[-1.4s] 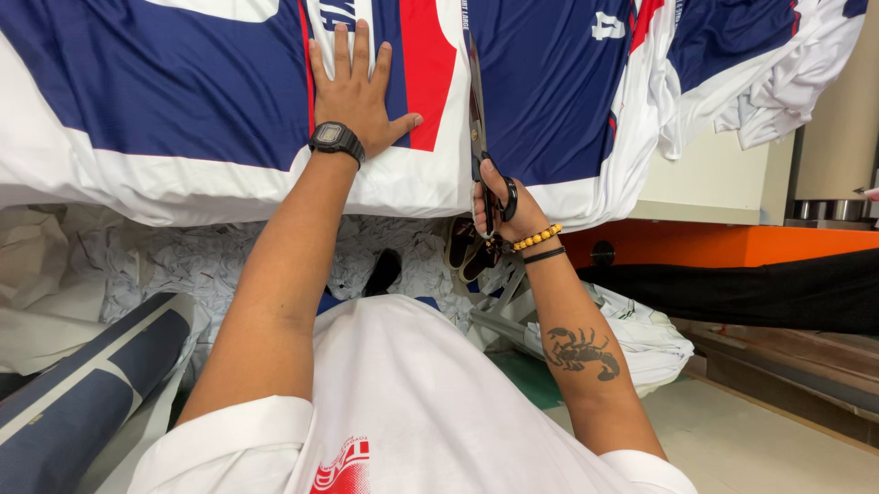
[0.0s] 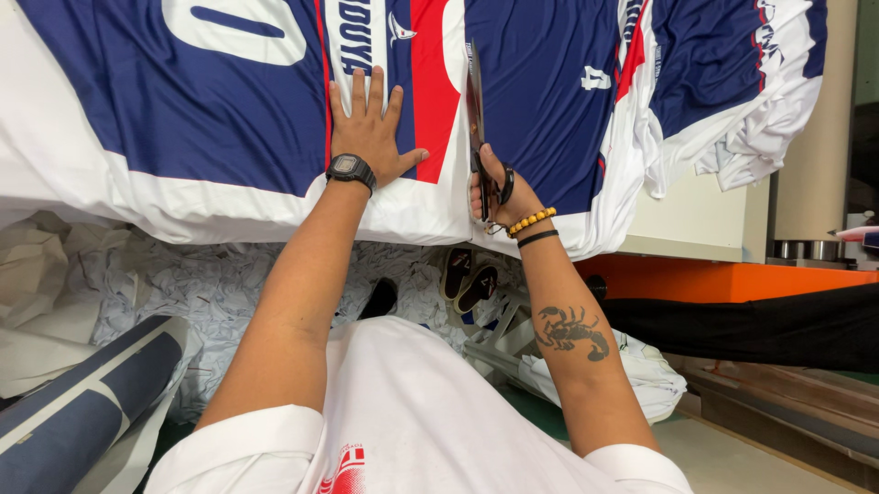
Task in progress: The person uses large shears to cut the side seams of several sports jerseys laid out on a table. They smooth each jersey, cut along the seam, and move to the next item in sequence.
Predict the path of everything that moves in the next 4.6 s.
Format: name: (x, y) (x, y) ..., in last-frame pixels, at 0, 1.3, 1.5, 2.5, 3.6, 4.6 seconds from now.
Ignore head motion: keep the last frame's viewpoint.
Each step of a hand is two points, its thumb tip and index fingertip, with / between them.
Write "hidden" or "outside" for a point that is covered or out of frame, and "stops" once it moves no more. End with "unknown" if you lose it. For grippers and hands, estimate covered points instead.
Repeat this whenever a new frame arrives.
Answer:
large black-handled shears: (478, 137) (475, 112) (475, 100) (475, 65) (492, 78) (574, 178)
navy, white and red printed jersey fabric: (419, 103) (419, 103) (419, 103) (419, 103) (419, 103) outside
left hand: (425, 155)/(397, 86) (424, 154)/(396, 85) (424, 156)/(396, 87) (424, 155)/(396, 85) (428, 148)/(401, 74) (375, 124)/(364, 78)
right hand: (486, 147)/(476, 184) (479, 117)/(472, 155) (478, 97)/(472, 140) (479, 66)/(474, 109) (483, 106)/(485, 133) (550, 221)/(579, 215)

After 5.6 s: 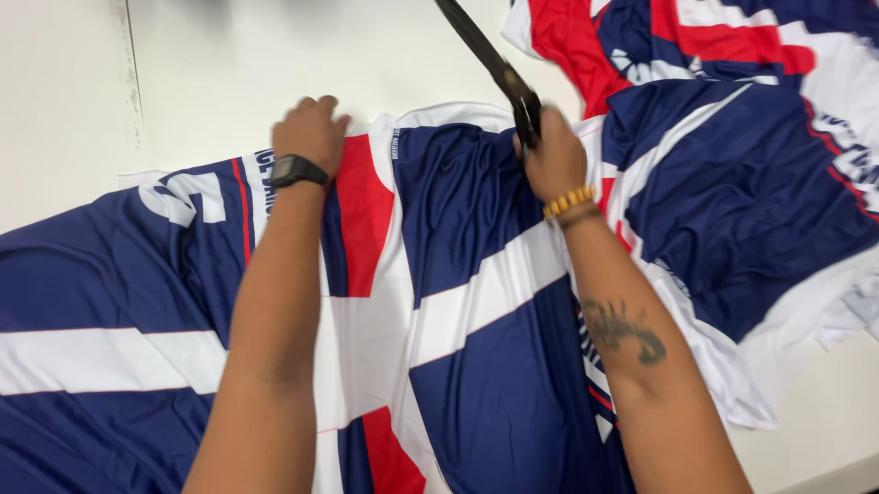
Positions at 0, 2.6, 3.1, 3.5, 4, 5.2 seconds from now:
large black-handled shears: (505, 77) hidden (559, 218) (660, 454) (727, 492) (604, 252)
navy, white and red printed jersey fabric: (378, 343) hidden (357, 351) (414, 408) (435, 480) (423, 424)

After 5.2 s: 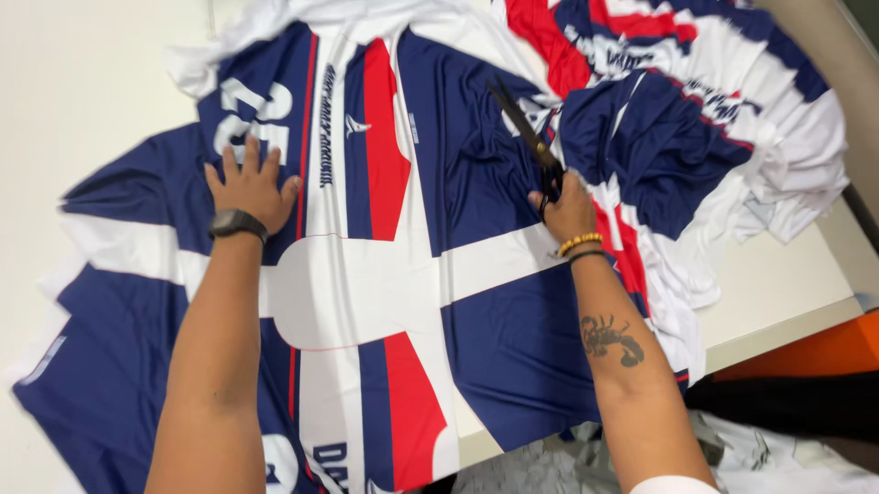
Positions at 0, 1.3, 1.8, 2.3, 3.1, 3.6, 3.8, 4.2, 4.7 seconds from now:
large black-handled shears: (536, 144) (566, 448) outside outside outside (486, 436) (485, 434) stops
navy, white and red printed jersey fabric: (391, 281) (397, 389) (419, 429) (417, 330) (382, 369) (363, 374) stops
left hand: (295, 186)/(272, 153) (403, 442)/(365, 394) (459, 411)/(456, 388) (606, 406)/(603, 351) (443, 441)/(427, 393) (447, 437)/(428, 389) unknown
right hand: (530, 199)/(557, 186) outside outside outside outside (490, 482)/(489, 493) (488, 478)/(487, 489) (482, 475)/(485, 493) (480, 473)/outside

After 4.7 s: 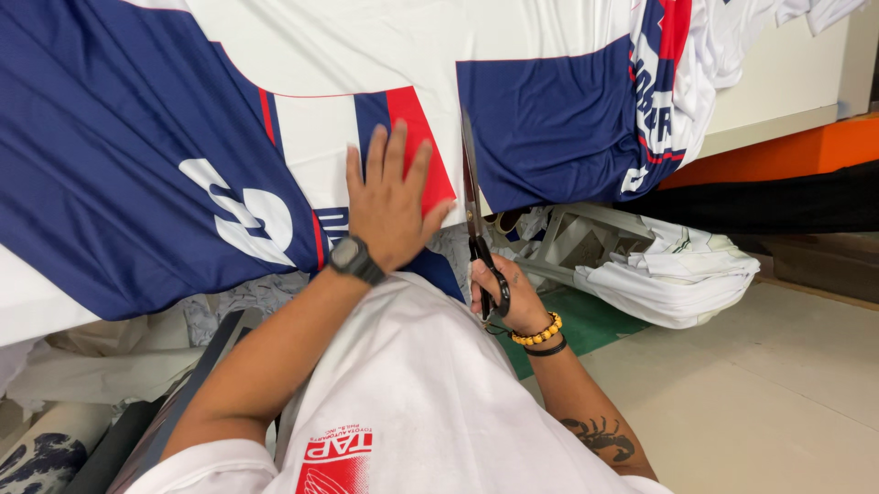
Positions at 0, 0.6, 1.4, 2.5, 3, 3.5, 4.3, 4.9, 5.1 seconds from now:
large black-handled shears: (475, 228) (482, 185) (477, 190) (478, 125) (479, 107) (475, 104) (473, 66) stops
left hand: (447, 200)/(420, 137) (437, 156)/(401, 85) (436, 156)/(400, 85) (433, 114)/(393, 33) (429, 112)/(392, 29) (427, 107)/(389, 23) stops
right hand: (476, 259)/(477, 281) (488, 221)/(478, 243) (479, 218)/(474, 246) (487, 151)/(477, 184) (481, 134)/(477, 167) (472, 133)/(474, 163) (480, 83)/(472, 125) stops

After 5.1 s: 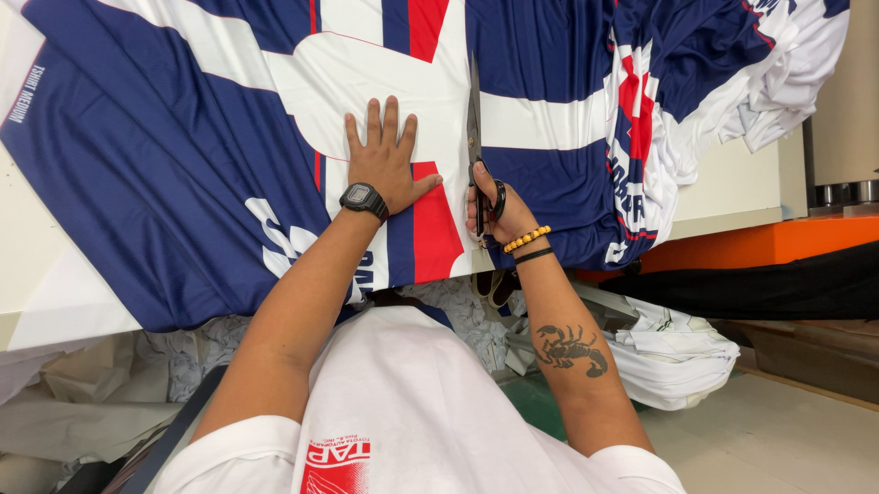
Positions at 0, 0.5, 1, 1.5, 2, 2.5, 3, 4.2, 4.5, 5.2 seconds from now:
large black-handled shears: (477, 151) (476, 150) (470, 152) (474, 127) (470, 132) (473, 101) (469, 96) (469, 53) (472, 31) (467, 22)
left hand: (437, 182)/(411, 116) (438, 180)/(411, 113) (436, 176)/(407, 112) (422, 149)/(393, 86) (422, 147)/(393, 85) (420, 147)/(392, 85) (421, 143)/(392, 81) (414, 91)/(378, 26) stops
right hand: (481, 164)/(472, 197) (480, 162)/(472, 196) (469, 165)/(468, 196) (479, 136)/(471, 173) (467, 139)/(468, 173) (478, 103)/(468, 144) (466, 103)/(466, 141) (471, 60)/(467, 104) (473, 37)/(468, 84) (470, 24)/(466, 70)

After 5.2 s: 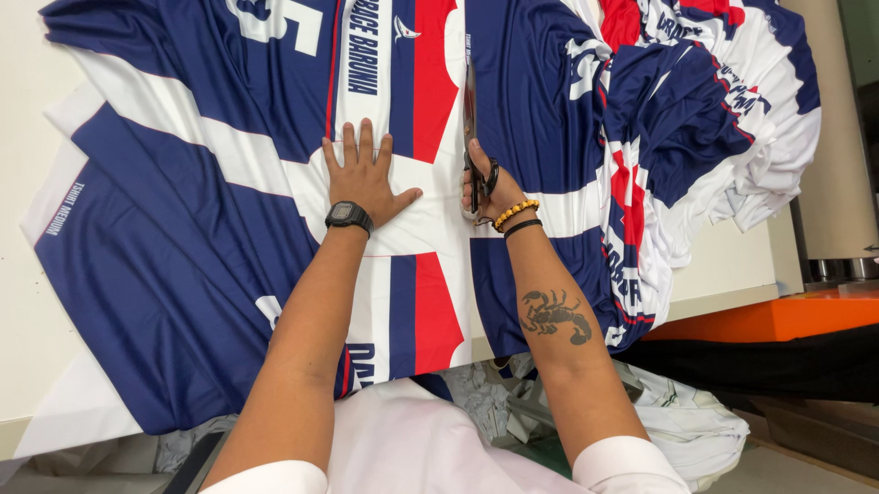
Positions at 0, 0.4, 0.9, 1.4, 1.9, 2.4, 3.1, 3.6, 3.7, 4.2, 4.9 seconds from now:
large black-handled shears: (471, 137) (471, 121) (468, 124) (472, 99) (468, 87) (469, 81) (467, 57) (511, 142) (524, 168) (548, 299) (497, 272)
navy, white and red printed jersey fabric: (426, 209) (426, 209) (426, 209) (426, 209) (426, 209) (426, 209) (426, 209) (416, 212) (418, 208) (421, 280) (409, 286)
left hand: (419, 193)/(387, 137) (418, 194)/(386, 138) (417, 194)/(385, 138) (416, 194)/(384, 137) (415, 194)/(382, 136) (414, 193)/(380, 135) (412, 192)/(378, 133) (412, 193)/(381, 135) (411, 194)/(381, 136) (419, 294)/(390, 237) (377, 201)/(337, 149)
right hand: (473, 139)/(470, 176) (474, 124)/(470, 162) (466, 125)/(467, 160) (471, 101)/(469, 141) (467, 87)/(465, 119) (462, 81)/(466, 116) (467, 56)/(467, 97) (498, 189)/(523, 191) (520, 208)/(545, 200) (548, 340)/(569, 318) (497, 303)/(487, 318)

